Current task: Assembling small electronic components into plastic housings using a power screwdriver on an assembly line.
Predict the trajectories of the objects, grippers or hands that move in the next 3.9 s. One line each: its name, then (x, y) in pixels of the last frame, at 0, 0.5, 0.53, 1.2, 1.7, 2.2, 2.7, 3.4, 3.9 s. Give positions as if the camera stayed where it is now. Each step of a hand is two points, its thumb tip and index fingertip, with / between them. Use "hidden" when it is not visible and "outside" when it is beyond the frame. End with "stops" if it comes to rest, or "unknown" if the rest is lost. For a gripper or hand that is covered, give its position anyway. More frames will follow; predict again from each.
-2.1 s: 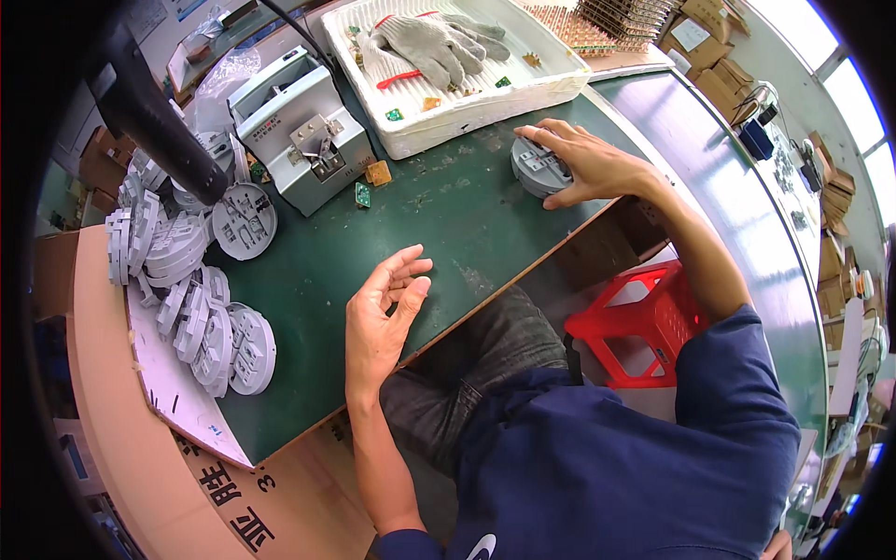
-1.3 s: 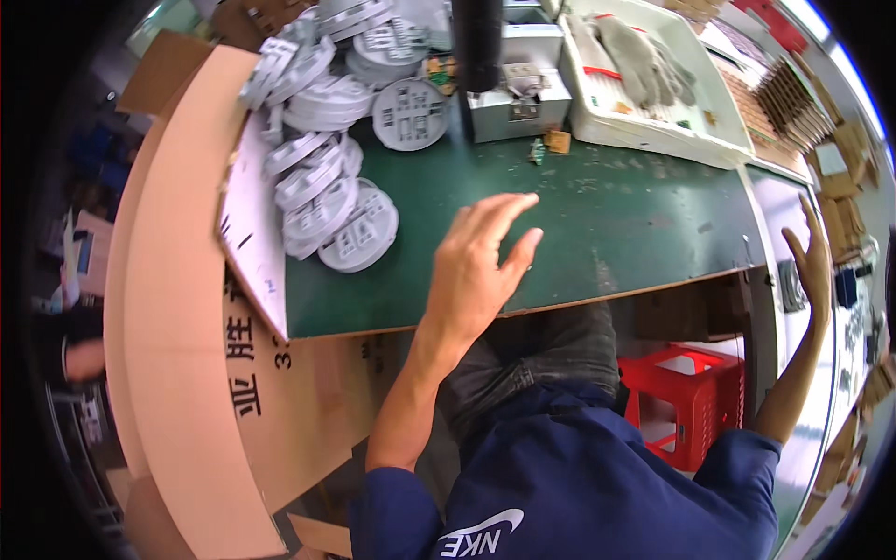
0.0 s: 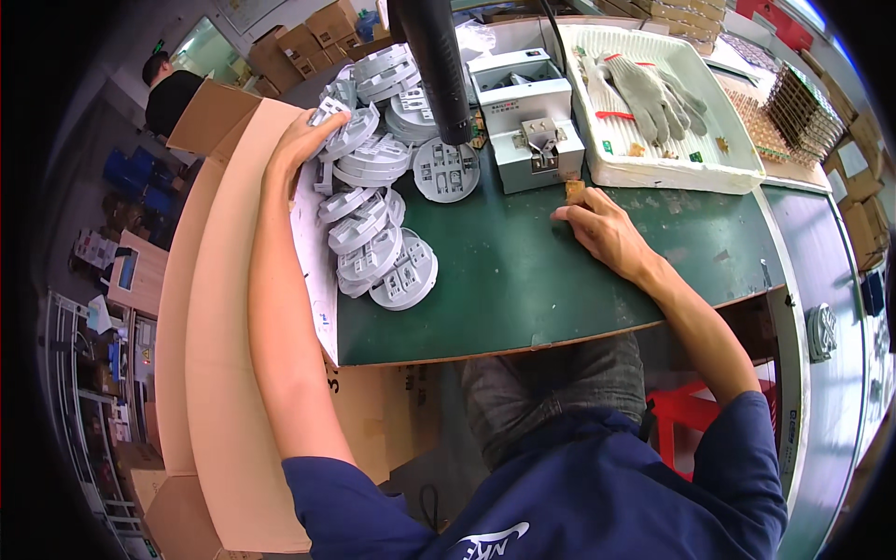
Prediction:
round gray plastic housing: (328, 118) (350, 153) (369, 171) (431, 225) (518, 265) (545, 268) stops
round gray plastic housing: hidden (347, 175) (366, 190) (453, 218) stops
small green and tan circuit board: hidden hidden hidden hidden (585, 198) (595, 242) (609, 243) (569, 267) (571, 277)
left hand: (347, 114)/(323, 118) (381, 174)/(335, 136) (400, 189)/(348, 141) (446, 246)/(418, 187) (490, 255)/(508, 247) (535, 267)/(508, 231) (571, 233)/(575, 207) (567, 258)/(559, 233) (565, 274)/(552, 230)
right hand: (577, 227)/(559, 215) (578, 221)/(559, 209) (578, 222)/(559, 209) (579, 223)/(560, 209) (590, 195)/(579, 190) (599, 231)/(588, 221) (619, 238)/(609, 231) (583, 278)/(579, 236) (581, 288)/(568, 257)

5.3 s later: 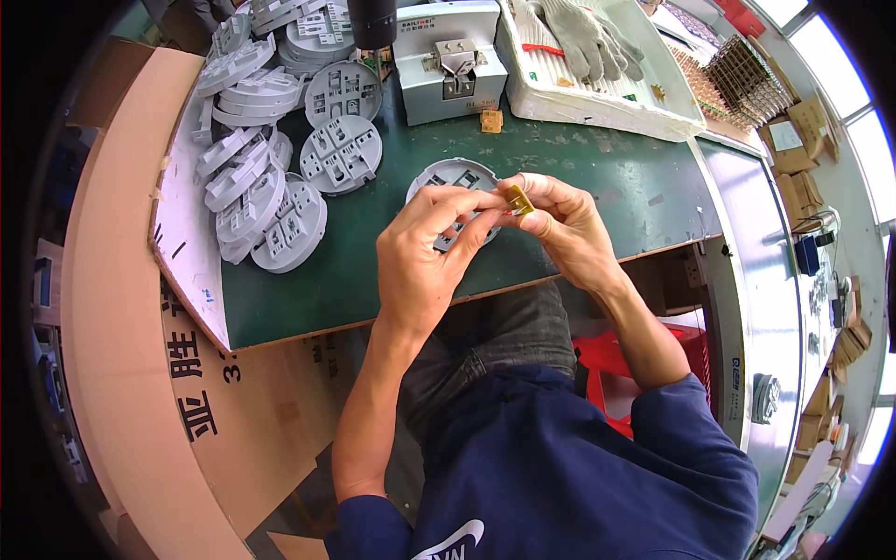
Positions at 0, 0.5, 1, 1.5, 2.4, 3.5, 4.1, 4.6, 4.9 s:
small green and tan circuit board: (518, 202) (515, 198) (502, 197) (505, 201) (439, 177) stops
black power screwdriver: (372, 22) (372, 22) (372, 22) (372, 22) (372, 22) (372, 22) (385, 27) (482, 9) (462, 17)
left hand: (494, 216)/(496, 199) (495, 218)/(495, 202) (493, 220)/(488, 207) (472, 228)/(468, 205) (484, 255)/(412, 159) (488, 247)/(426, 182) (484, 243)/(434, 182) stops
right hand: (519, 220)/(499, 185) (515, 219)/(498, 185) (501, 221)/(491, 187) (504, 221)/(490, 189) (455, 183)/(442, 157) (472, 189)/(454, 175) outside outside outside

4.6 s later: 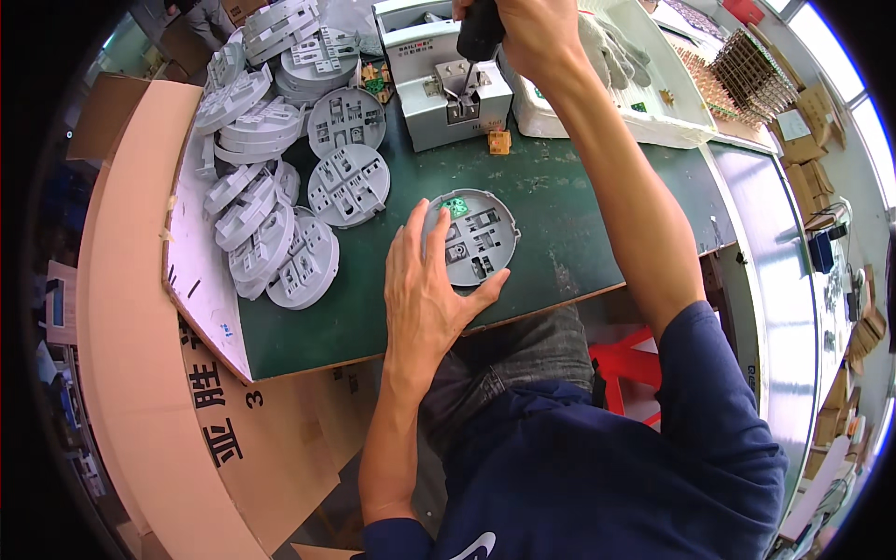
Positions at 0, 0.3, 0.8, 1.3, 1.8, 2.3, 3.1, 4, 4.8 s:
round gray plastic housing: (469, 238) (471, 234) (471, 235) (472, 236) (472, 235) (472, 238) (594, 183) (641, 184) (641, 184)
round gray plastic housing: (349, 185) (349, 185) (349, 185) (349, 185) (349, 185) (349, 185) (349, 185) (367, 189) (437, 234)
black power screwdriver: (482, 27) (463, 35) (469, 84) (459, 95) (451, 100) (437, 76) (361, 36) outside (399, 50)
left hand: (500, 273)/(444, 213) (500, 272)/(444, 213) (501, 269)/(443, 210) (503, 270)/(444, 211) (503, 269)/(445, 210) (499, 271)/(441, 203) (433, 231)/(374, 163) (406, 222)/(346, 130) (462, 277)/(406, 227)
right hand: outside outside (402, 64)/(397, 21) (393, 86)/(388, 44) (386, 107)/(408, 102) (365, 85)/(390, 64) (612, 181)/(597, 139) (319, 48)/outside (496, 152)/(491, 121)

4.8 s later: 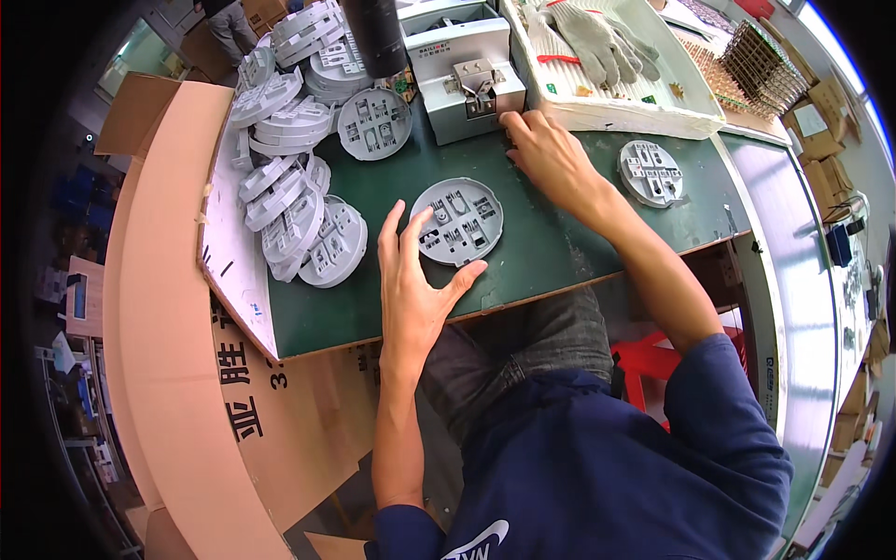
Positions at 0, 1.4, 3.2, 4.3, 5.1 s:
small green and tan circuit board: hidden (496, 225) (514, 232) (512, 233) (501, 185)
left hand: (481, 261)/(428, 215) (485, 227)/(485, 225) (487, 239)/(490, 229) (483, 245)/(482, 230) (472, 241)/(451, 219)
right hand: (513, 147)/(506, 118) (511, 252)/(490, 202) (515, 250)/(497, 217) (510, 251)/(491, 221) (506, 211)/(493, 177)

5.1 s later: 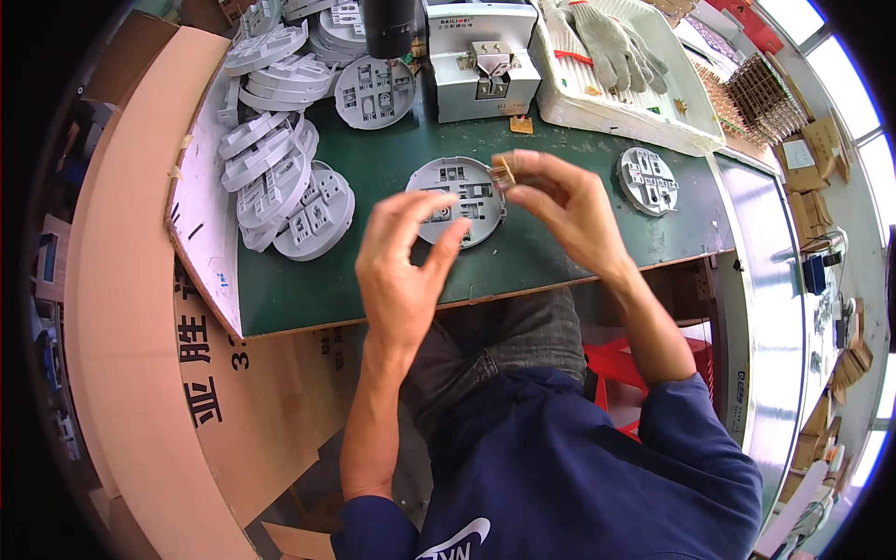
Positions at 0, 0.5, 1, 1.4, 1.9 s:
small green and tan circuit board: (505, 171) (454, 169) stops
black power screwdriver: (389, 27) (389, 27) (389, 27) (389, 27) outside
left hand: (470, 225)/(451, 199) (491, 237)/(431, 170) (490, 236)/(438, 177) stops
right hand: (507, 198)/(496, 162) (468, 178)/(463, 156) (471, 176)/(463, 152) (475, 185)/(464, 165) outside

